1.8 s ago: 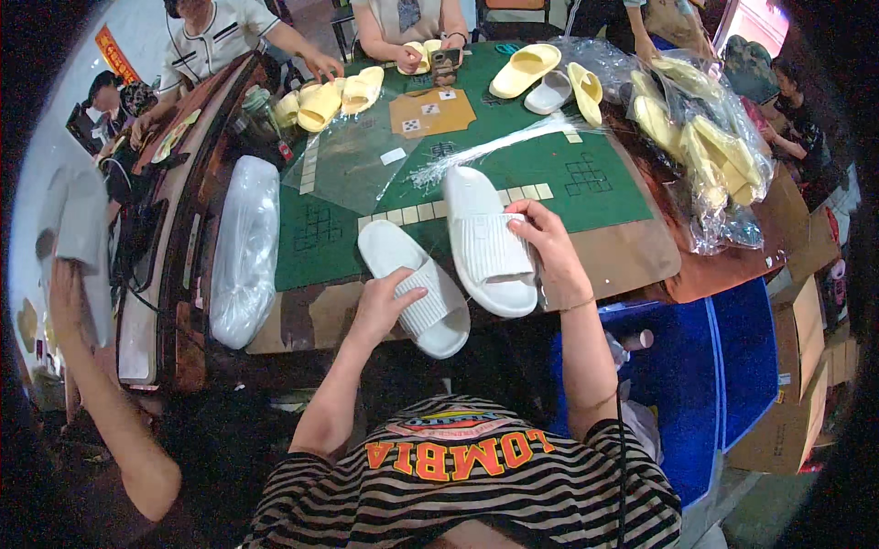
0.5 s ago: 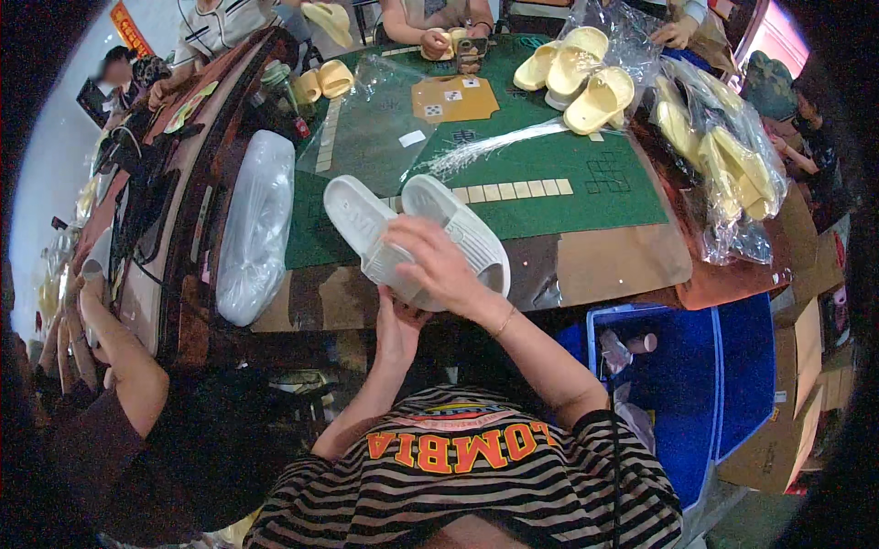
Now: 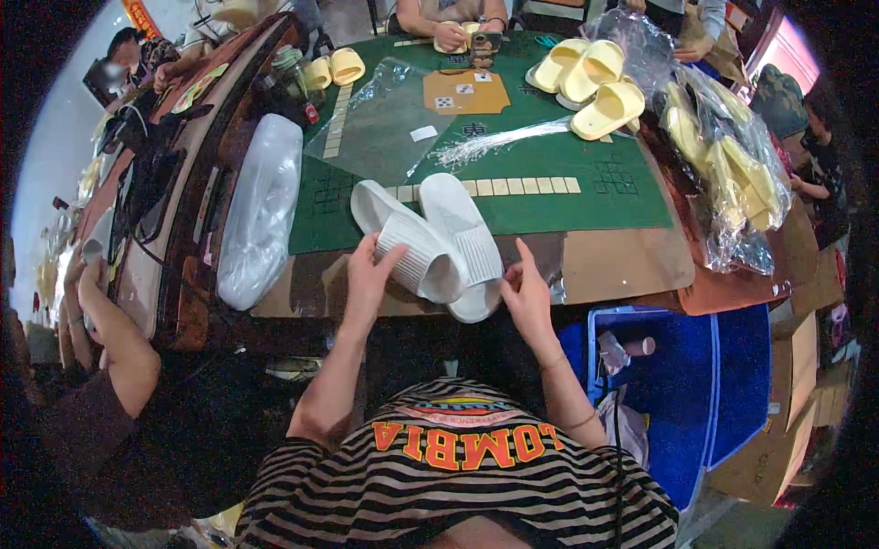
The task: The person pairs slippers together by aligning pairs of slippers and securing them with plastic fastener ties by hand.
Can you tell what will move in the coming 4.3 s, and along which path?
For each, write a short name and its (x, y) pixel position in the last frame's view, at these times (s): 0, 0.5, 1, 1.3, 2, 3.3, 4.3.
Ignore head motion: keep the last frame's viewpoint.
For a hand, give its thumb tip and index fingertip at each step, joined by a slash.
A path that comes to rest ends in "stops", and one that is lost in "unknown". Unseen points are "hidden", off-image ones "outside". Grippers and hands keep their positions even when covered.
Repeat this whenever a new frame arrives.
white ribbed slipper: (405, 244) (389, 185) (362, 184) (378, 184) hidden (449, 263) (460, 269)
white ribbed slipper: (463, 244) (463, 244) (451, 248) (469, 271) (420, 234) (467, 194) (420, 229)
left hand: (400, 247)/(391, 233) (351, 210)/(350, 194) (330, 215)/(327, 193) (331, 198)/(338, 180) (380, 236)/(385, 211) (441, 227)/(451, 195) (446, 266)/(447, 261)
right hand: (504, 281)/(520, 243) (485, 269)/(507, 234) (493, 249)/(484, 219) (518, 257)/(500, 232) (525, 266)/(471, 283) (541, 177)/(542, 164) (609, 209)/(602, 216)

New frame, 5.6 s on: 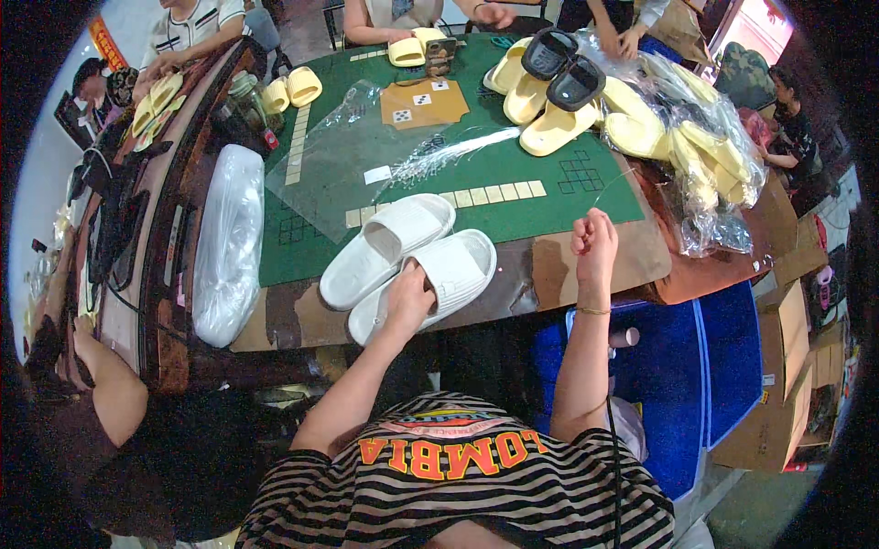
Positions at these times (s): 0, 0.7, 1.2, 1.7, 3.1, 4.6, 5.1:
white ribbed slipper: (433, 284) (432, 283) (424, 294) (424, 294) (424, 294) (421, 302) (417, 291)
thin plastic fastener tie: (604, 192) (503, 226) hidden hidden (439, 205) (462, 245) (490, 184)
left hand: (430, 287)/(431, 263) (423, 285)/(434, 262) (344, 295)/(341, 289) (330, 253)/(330, 248) (406, 253)/(419, 235) (401, 287)/(396, 265) (378, 279)/(384, 261)
right hand: (595, 208)/(590, 215) (514, 216)/(509, 221) (524, 218)/(510, 215) (477, 220)/(466, 223) (437, 214)/(432, 213) (470, 253)/(470, 251) (499, 233)/(492, 230)

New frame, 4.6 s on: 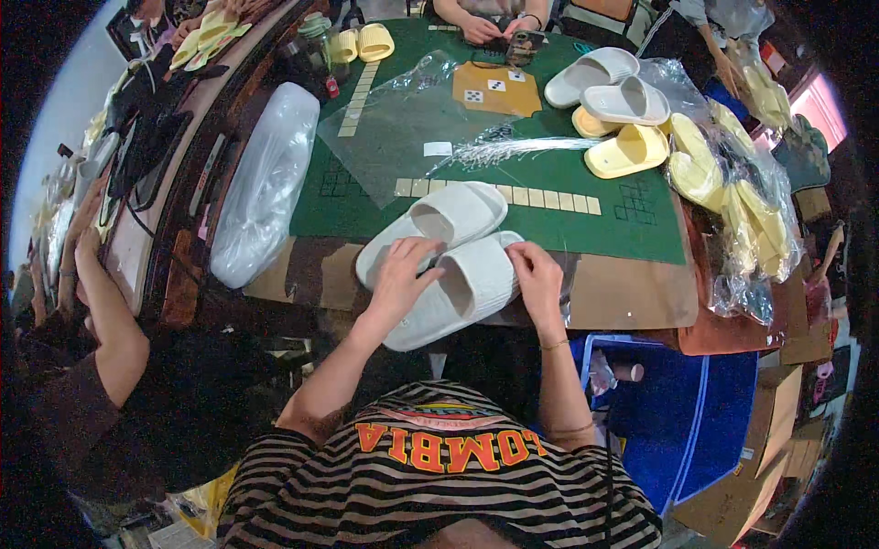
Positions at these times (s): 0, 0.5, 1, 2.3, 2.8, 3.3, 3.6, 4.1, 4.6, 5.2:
white ribbed slipper: (456, 291) (454, 279) (377, 211) (342, 162) hidden hidden hidden hidden hidden hidden
white ribbed slipper: (434, 231) (426, 220) (358, 161) (303, 110) hidden hidden hidden hidden hidden hidden
white ribbed slipper: (589, 75) (589, 75) (589, 75) (520, 267) (497, 284) (494, 274) (499, 285) (498, 287) (471, 272) (451, 273)
white ribbed slipper: (625, 103) (625, 103) (625, 103) (571, 213) (513, 203) (504, 195) (504, 195) (504, 195) (504, 195) (488, 180)
thin plastic fastener tie: (508, 243) (551, 189) hidden hidden hidden hidden hidden hidden hidden hidden
thin plastic fastener tie: hidden hidden hidden (516, 212) (495, 211) (473, 211) (471, 211) (468, 212) (451, 206) (444, 249)
left hand: (437, 270)/(438, 247) (414, 256)/(425, 239) (328, 165)/(324, 156) (411, 258)/(415, 241) (404, 262)/(408, 245) (471, 281)/(475, 269) (489, 277)/(492, 268) (498, 271)/(499, 260) (447, 249)/(452, 245) (438, 243)/(441, 249)
right hand: (514, 252)/(514, 250) (548, 240)/(542, 235) (599, 241)/(599, 235) (615, 250)/(617, 246) (568, 223)/(565, 220) (557, 293)/(552, 288) (533, 291)/(532, 283) (536, 290)/(531, 285) (563, 293)/(566, 289) (531, 210)/(527, 218)

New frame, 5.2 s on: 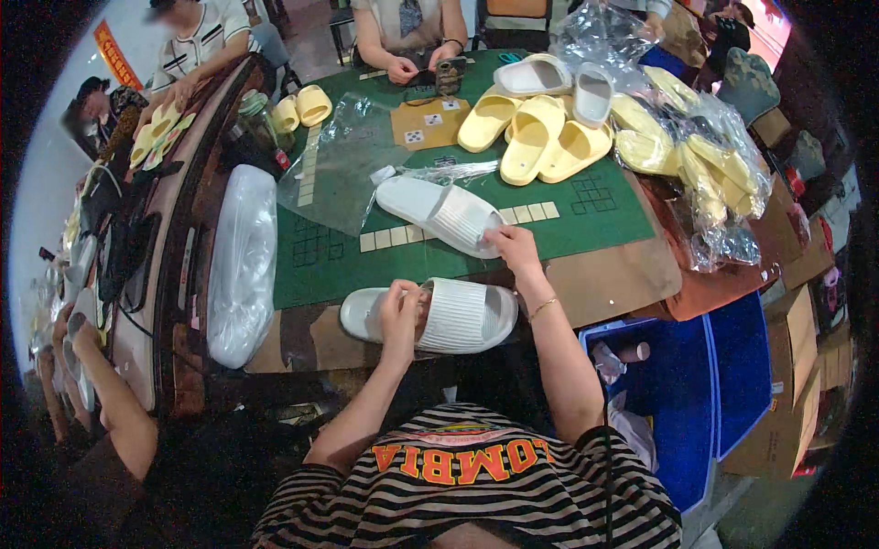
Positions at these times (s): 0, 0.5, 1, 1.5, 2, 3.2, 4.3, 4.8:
white ribbed slipper: (442, 215) (437, 213) (403, 261) (414, 266) (412, 267) (413, 266) (399, 271) (399, 271)
thin plastic fastener tie: (418, 290) (380, 289) (395, 294) (493, 257) (467, 252) hidden (496, 264) (512, 263)
left hand: (410, 286)/(414, 291) (356, 281)/(363, 279) (384, 298)/(393, 300) (353, 258)/(352, 252) (411, 260)/(412, 255) (405, 263)/(408, 254) (488, 274)/(484, 265) (483, 271)/(478, 266)
right hand: (489, 232)/(488, 240) (471, 219)/(478, 227) (453, 249)/(473, 256) (500, 255)/(499, 253) (470, 260)/(464, 249) (604, 236)/(600, 240) (503, 259)/(508, 265) (529, 253)/(533, 264)

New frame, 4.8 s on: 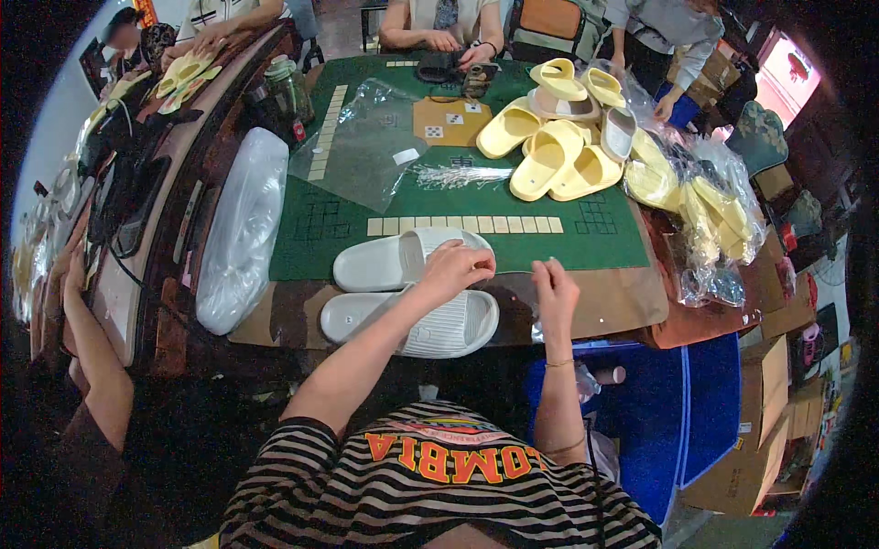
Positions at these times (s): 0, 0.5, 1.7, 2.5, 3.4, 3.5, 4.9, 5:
white ribbed slipper: (408, 261) (404, 260) (297, 209) (297, 209) hidden hidden hidden hidden
yellow slipper: (588, 174) (588, 174) (588, 174) (541, 188) (495, 310) (492, 312) (481, 308) (479, 311)
yellow slipper: (547, 159) (547, 159) (547, 159) (501, 148) (437, 261) stops
thin plastic fastener tie: (519, 270) (559, 266) hidden hidden hidden hidden hidden hidden
left hand: (490, 274)/(486, 268) (483, 266)/(480, 259) (422, 263)/(420, 235) (427, 263)/(421, 241) (449, 283)/(445, 269) (444, 285)/(441, 270) (479, 325)/(484, 315) (476, 322)/(481, 312)
right hand: (538, 263)/(539, 275) (567, 264)/(563, 273) (583, 214)/(584, 217) (577, 192)/(585, 167) (494, 325)/(507, 300) (492, 325)/(502, 300) (521, 297)/(519, 291) (521, 294)/(520, 287)

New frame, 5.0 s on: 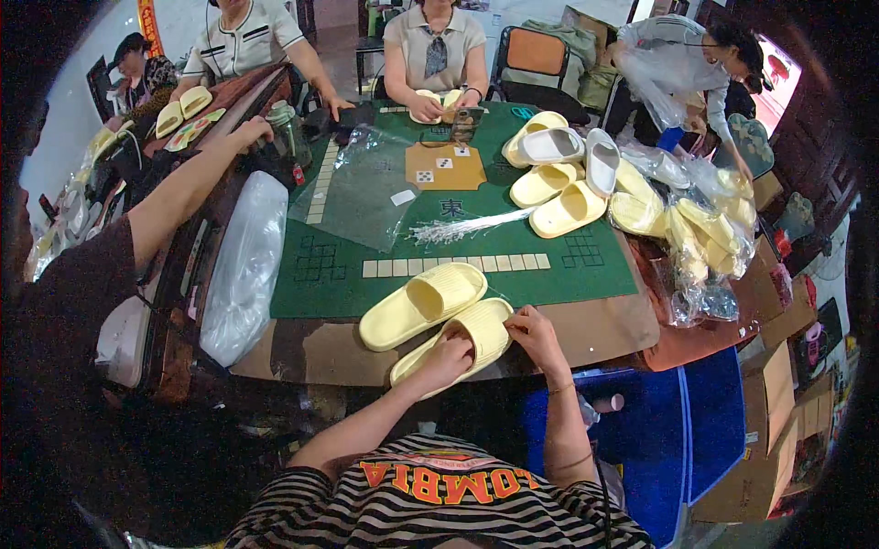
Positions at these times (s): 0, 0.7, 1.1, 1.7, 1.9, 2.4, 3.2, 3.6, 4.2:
yellow slipper: (461, 344) (450, 370) stops
yellow slipper: (423, 305) (423, 305) (423, 305) (421, 301) (424, 305) (421, 305) (424, 306) (413, 329) (408, 344)
thin plastic fastener tie: (501, 299) (545, 343) (580, 297) (466, 276) (469, 278) (471, 278) (484, 275) (517, 277) hidden
left hand: (467, 358)/(472, 349) (362, 317)/(370, 304) (390, 295)/(394, 288) (430, 311)/(446, 295) (432, 316)/(448, 302) (436, 309)/(444, 299) (438, 311)/(445, 301) (432, 333)/(428, 337) (443, 368)/(430, 346)
right hand: (509, 330)/(508, 323) (551, 344)/(551, 342) (573, 298)/(568, 299) (471, 283)/(465, 280) (471, 283)/(467, 282) (472, 281)/(467, 282) (494, 271)/(491, 276) (528, 271)/(522, 276) (653, 325)/(649, 317)

